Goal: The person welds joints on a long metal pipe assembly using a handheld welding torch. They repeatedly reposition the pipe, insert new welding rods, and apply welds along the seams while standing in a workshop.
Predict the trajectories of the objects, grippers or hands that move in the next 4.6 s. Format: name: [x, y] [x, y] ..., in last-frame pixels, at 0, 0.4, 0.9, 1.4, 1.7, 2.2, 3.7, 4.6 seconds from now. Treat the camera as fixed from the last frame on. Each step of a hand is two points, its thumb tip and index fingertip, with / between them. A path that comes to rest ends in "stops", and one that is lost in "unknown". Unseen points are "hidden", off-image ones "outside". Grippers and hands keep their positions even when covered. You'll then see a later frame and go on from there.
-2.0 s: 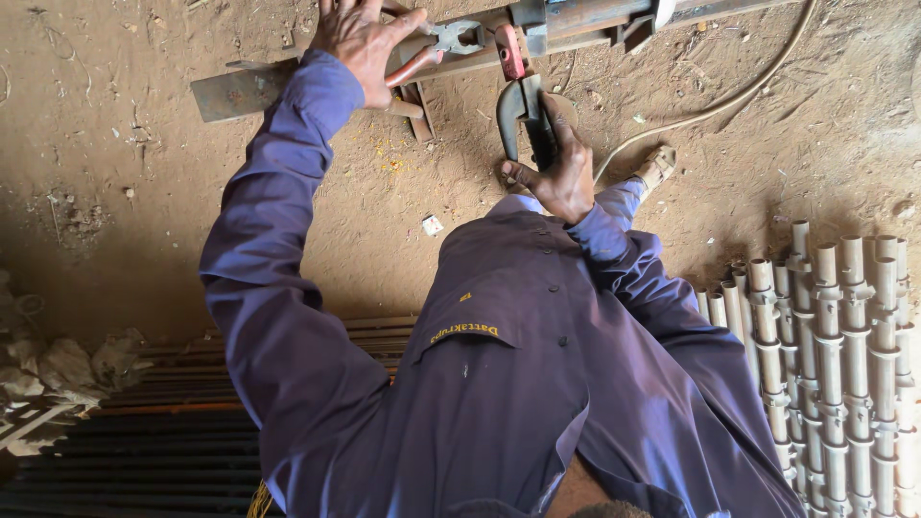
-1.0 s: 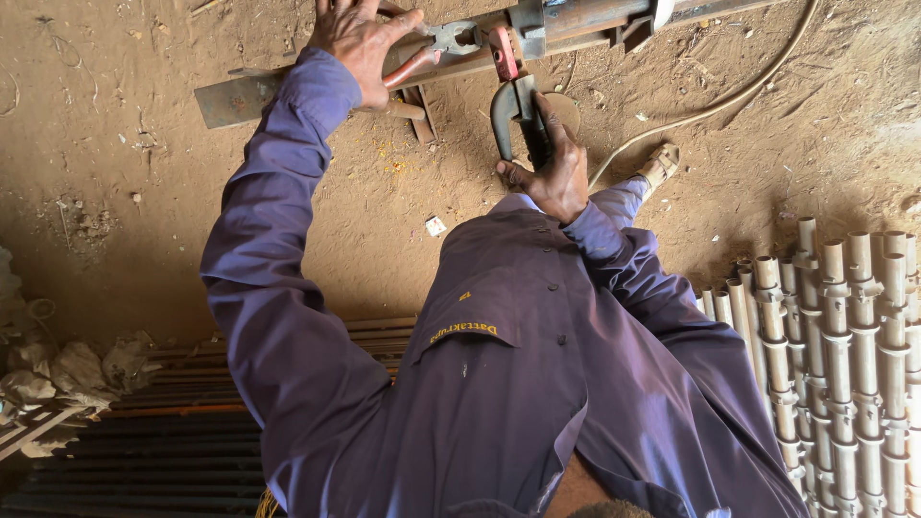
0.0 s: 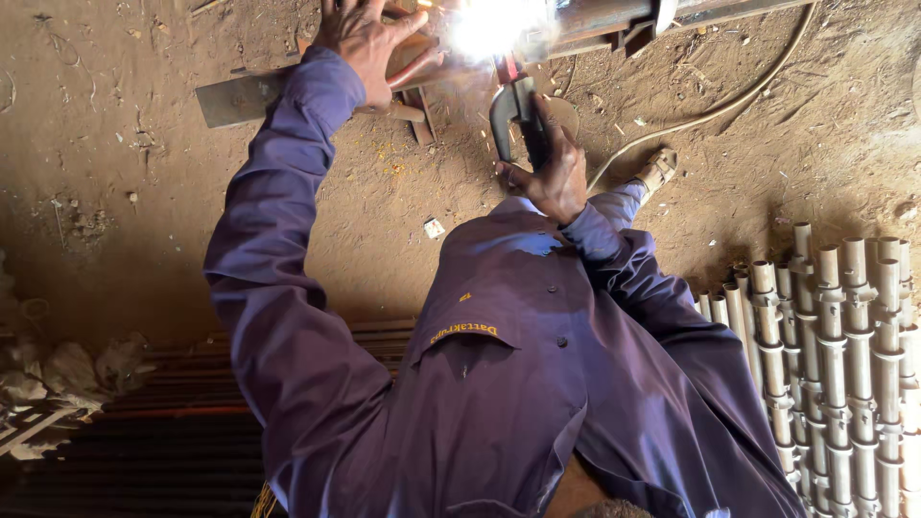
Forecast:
red and black electrode holder with cable: [520, 98] [524, 107] [520, 106] [518, 98] [516, 100] [515, 97] [509, 99] [637, 124]
red-handled pliers: [426, 48] [422, 46] [419, 47] [422, 45] [425, 50] [426, 47] [424, 48] [413, 84]
left hand: [386, 101]/[416, 11] [399, 113]/[416, 13] [397, 111]/[413, 11] [396, 107]/[415, 10] [381, 91]/[419, 10] [376, 95]/[419, 9] [374, 102]/[418, 11] [424, 139]/[423, 108]
right hand: [497, 169]/[544, 92] [497, 166]/[524, 116] [494, 163]/[521, 119] [495, 165]/[521, 108] [495, 166]/[536, 94] [498, 165]/[531, 134] [492, 165]/[512, 116] [613, 196]/[657, 132]

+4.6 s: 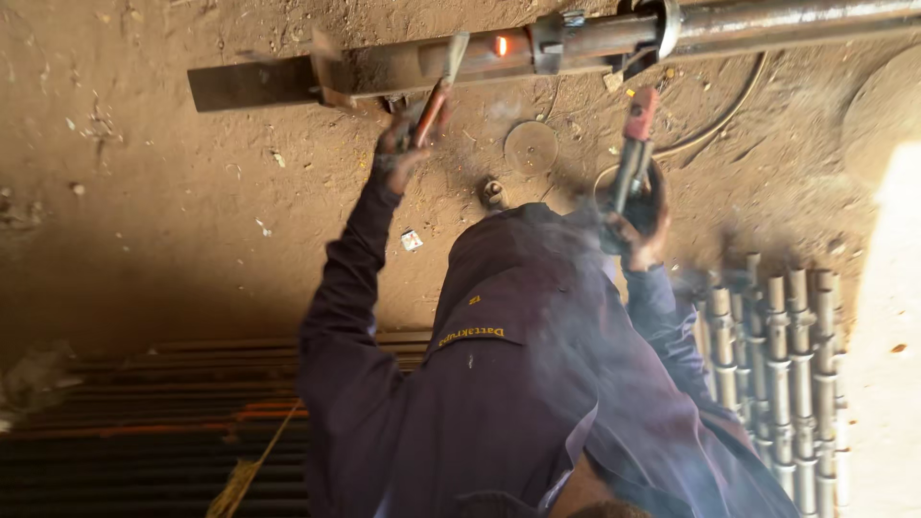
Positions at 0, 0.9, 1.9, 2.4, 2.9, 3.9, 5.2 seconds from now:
red and black electrode holder with cable: [633, 151] [748, 223] outside outside outside outside outside
red-handled pliers: [439, 92] [378, 70] [452, 116] stops
left hand: [424, 150]/[425, 120] [413, 116]/[373, 79] [790, 166]/[805, 144] outside outside outside outside
right hand: [609, 217]/[650, 160] [721, 254]/[750, 223] outside outside outside outside outside

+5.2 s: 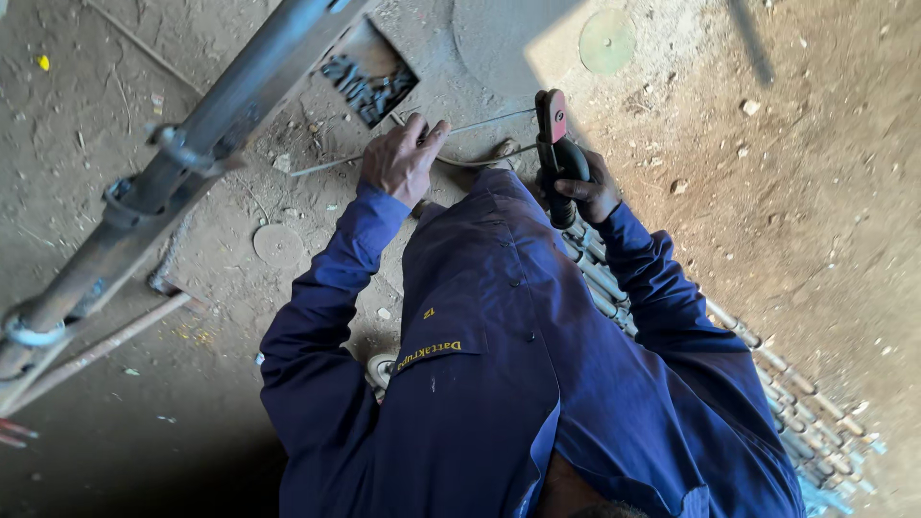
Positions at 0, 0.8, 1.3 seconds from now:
red and black electrode holder with cable: [557, 155] [409, 184] [364, 238]
thin welding rod: [414, 141] [274, 238] [255, 293]
left hand: [425, 143]/[443, 120] [302, 229]/[299, 210] [309, 322]/[278, 320]
right hand: [560, 187]/[546, 158] [429, 223]/[413, 172] [376, 239]/[354, 223]

